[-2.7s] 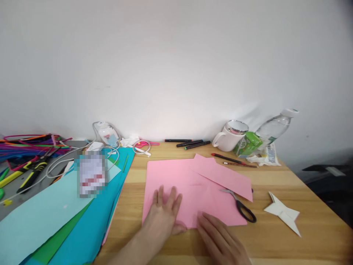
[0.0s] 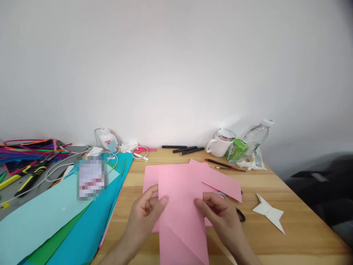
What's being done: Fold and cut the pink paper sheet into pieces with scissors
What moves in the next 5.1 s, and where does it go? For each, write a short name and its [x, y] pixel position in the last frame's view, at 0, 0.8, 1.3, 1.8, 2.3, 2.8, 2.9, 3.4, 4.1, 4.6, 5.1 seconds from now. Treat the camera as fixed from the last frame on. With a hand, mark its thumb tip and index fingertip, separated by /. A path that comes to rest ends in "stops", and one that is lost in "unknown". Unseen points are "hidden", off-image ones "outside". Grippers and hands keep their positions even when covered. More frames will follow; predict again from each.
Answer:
folded pink paper sheet: [182, 213] [176, 229] [175, 234] [178, 234] [175, 214] [178, 199] [178, 199] [182, 185] [178, 207] [176, 205] [175, 206]
left hand: [168, 197]/[169, 187] [162, 197]/[167, 205] [163, 199]/[169, 208] [168, 199]/[176, 203] [167, 191]/[173, 191] [178, 216]/[184, 217] [177, 215]/[184, 219] [173, 211]/[174, 206] [170, 210]/[178, 198] [165, 207]/[164, 186] [154, 202]/[155, 185]
right hand: [196, 200]/[200, 214] [192, 199]/[191, 213] [191, 198]/[197, 218] [192, 199]/[199, 221] [186, 196]/[200, 213] [186, 181]/[196, 195] [186, 182]/[195, 196] [193, 193]/[191, 195] [181, 218]/[175, 210] [184, 210]/[188, 189] [193, 211]/[195, 190]

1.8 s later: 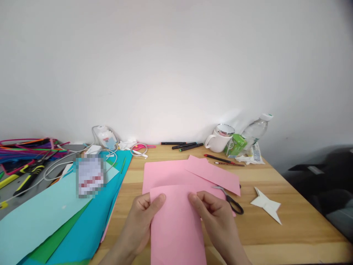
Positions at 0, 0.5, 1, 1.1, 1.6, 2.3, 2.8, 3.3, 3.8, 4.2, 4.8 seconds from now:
folded pink paper sheet: [177, 228] [174, 208] [177, 194] [177, 194] [181, 180] [177, 202] [175, 200] [174, 201] [174, 201] [174, 201] [178, 197]
left hand: [167, 194]/[175, 198] [166, 187]/[172, 187] [177, 210]/[183, 211] [176, 210]/[183, 213] [172, 206]/[173, 201] [170, 205]/[178, 193] [165, 202]/[164, 182] [153, 198]/[154, 181] [149, 190]/[152, 179] [149, 191]/[150, 178] [158, 196]/[163, 183]
right hand: [190, 193]/[198, 215] [185, 191]/[199, 207] [185, 177]/[195, 190] [185, 177]/[194, 190] [192, 188]/[189, 190] [180, 212]/[174, 205] [183, 204]/[188, 185] [193, 205]/[194, 185] [194, 197]/[193, 185] [194, 197]/[190, 180] [201, 186]/[196, 183]

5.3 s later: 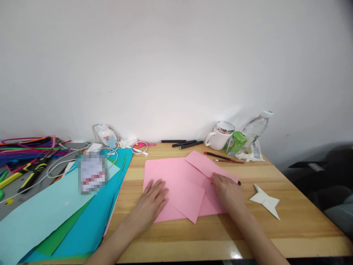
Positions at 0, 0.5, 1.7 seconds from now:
narrow pink paper strip: [210, 169] [195, 191] [204, 199]
left hand: [166, 201]/[170, 190] [164, 207]/[158, 177] [157, 191]/[155, 178]
right hand: [216, 179]/[212, 180] [190, 220]/[180, 212] [213, 187]/[208, 188]

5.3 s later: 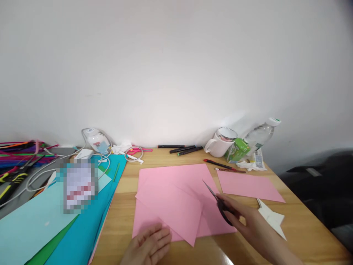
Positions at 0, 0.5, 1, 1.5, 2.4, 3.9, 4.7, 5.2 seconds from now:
folded pink paper sheet: [171, 209] [167, 211] [169, 186] [174, 178] [162, 201] [179, 189] [168, 191] [168, 190]
black-handled scissors: [218, 201] [199, 202] [216, 202] [217, 201] [201, 220] [216, 215] [205, 216] [203, 212]
left hand: [154, 231]/[162, 227] [156, 234]/[164, 227] [174, 229]/[180, 228] [175, 202]/[166, 208] [155, 194]/[156, 185] [163, 192]/[176, 196] [187, 228]/[180, 196] [190, 246]/[195, 237]
right hand: [227, 211]/[216, 195] [195, 208]/[195, 200] [204, 199]/[208, 194] [204, 199]/[204, 193] [182, 227]/[189, 207] [198, 211]/[202, 204] [195, 211]/[199, 205] [188, 210]/[196, 204]

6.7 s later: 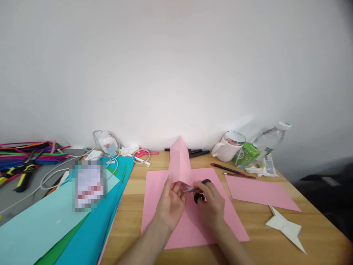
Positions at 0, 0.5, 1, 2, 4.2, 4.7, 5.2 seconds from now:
folded pink paper sheet: [180, 163] [172, 156] [166, 159] [169, 166] [175, 167] [174, 168] [180, 169]
black-handled scissors: [197, 191] [196, 221] [178, 205] [179, 202] [209, 215] stops
left hand: [173, 175]/[179, 181] [174, 170]/[174, 178] [169, 168]/[175, 167] [173, 172]/[171, 177] [173, 175]/[174, 181] [173, 175]/[174, 182] [178, 176]/[180, 178]
right hand: [203, 191]/[194, 186] [184, 230]/[183, 220] [170, 216]/[171, 209] [168, 209]/[174, 205] unknown

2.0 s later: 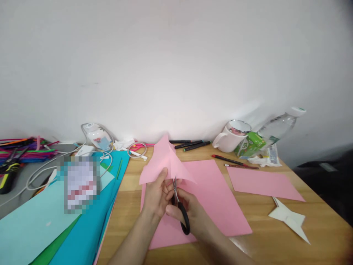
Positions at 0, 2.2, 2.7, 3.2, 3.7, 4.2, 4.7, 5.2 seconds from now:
folded pink paper sheet: [166, 162] [173, 162] [172, 163] [179, 165] [188, 153] [173, 160] [170, 159] [168, 158]
black-handled scissors: [178, 204] [210, 213] [210, 213] [210, 213] [210, 213] [210, 208] [212, 224] [180, 233]
left hand: [170, 168]/[169, 173] [171, 170]/[172, 177] [171, 171]/[172, 179] [176, 172]/[179, 174] [177, 172]/[178, 172] [170, 167]/[170, 176] [167, 166]/[174, 167] [161, 163]/[174, 167]

